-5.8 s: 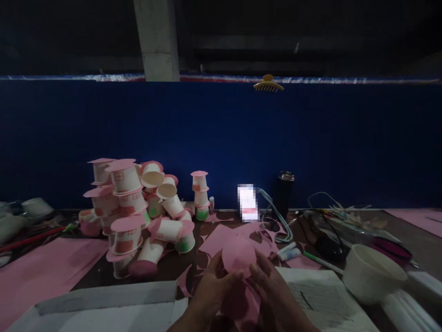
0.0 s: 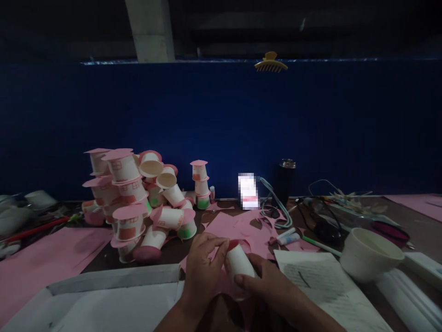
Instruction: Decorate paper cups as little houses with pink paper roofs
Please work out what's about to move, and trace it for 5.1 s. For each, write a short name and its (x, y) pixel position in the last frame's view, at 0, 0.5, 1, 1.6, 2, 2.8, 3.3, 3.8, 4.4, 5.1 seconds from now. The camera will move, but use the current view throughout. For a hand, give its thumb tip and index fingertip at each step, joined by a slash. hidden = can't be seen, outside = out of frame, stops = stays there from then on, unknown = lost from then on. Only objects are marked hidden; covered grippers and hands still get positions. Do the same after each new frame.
left hand: (227, 242)/(230, 242) (229, 247)/(233, 243) (234, 252)/(238, 247) (235, 257)/(242, 250) (238, 263)/(241, 247) (224, 241)/(223, 234) (228, 258)/(223, 243) (229, 263)/(227, 246) (232, 256)/(229, 245) (232, 250)/(231, 249)
right hand: (238, 278)/(234, 259) (238, 276)/(234, 260) (238, 270)/(237, 260) (239, 268)/(242, 262) (238, 267)/(239, 253) (239, 279)/(237, 239) (239, 288)/(243, 240) (241, 260)/(240, 246) (242, 253)/(241, 246) (242, 249)/(242, 249)

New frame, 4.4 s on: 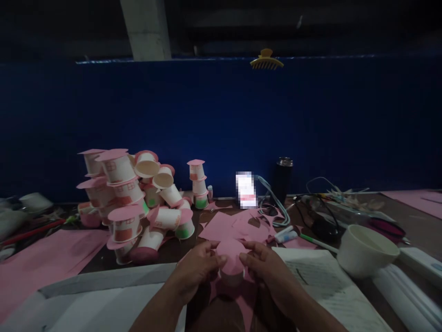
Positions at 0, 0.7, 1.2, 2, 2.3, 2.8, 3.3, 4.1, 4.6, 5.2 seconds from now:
left hand: (228, 255)/(227, 244) (228, 250)/(228, 248) (227, 246)/(227, 249) (232, 262)/(224, 247) (230, 258)/(225, 247) (225, 245)/(221, 250) (224, 244)/(220, 252) (225, 247)/(219, 256) stops
right hand: (239, 252)/(238, 245) (238, 248)/(239, 248) (240, 246)/(240, 251) (240, 246)/(241, 248) (240, 247)/(242, 248) (239, 247)/(243, 250) (239, 247)/(242, 252) (238, 249)/(240, 253) (242, 243)/(240, 244) (231, 260)/(225, 246)

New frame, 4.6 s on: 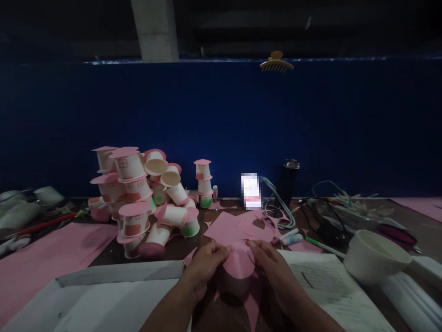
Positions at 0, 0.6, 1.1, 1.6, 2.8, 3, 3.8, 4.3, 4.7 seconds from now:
paper cup house with pink roof: (239, 266) (236, 266) (235, 266) (234, 268) (239, 265) (239, 265) (245, 258) (255, 252) (250, 255)
right hand: (249, 243)/(246, 244) (238, 259)/(232, 245) (240, 260)/(235, 243) (240, 265)/(237, 244) (239, 265)/(243, 238) (238, 268)/(242, 238) (242, 270)/(237, 245) (252, 259)/(260, 230) (251, 259)/(256, 232)

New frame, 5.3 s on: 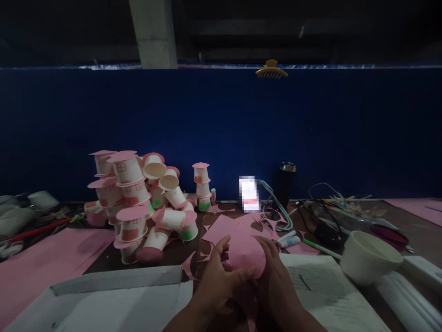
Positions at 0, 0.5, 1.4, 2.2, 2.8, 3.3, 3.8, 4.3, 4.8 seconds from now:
right hand: (247, 265)/(253, 237) (249, 266)/(246, 247) (245, 271)/(244, 245) (244, 269)/(239, 249) (240, 278)/(236, 258) (241, 283)/(232, 266) (266, 253)/(262, 228) (247, 270)/(246, 240) (240, 266)/(243, 243)

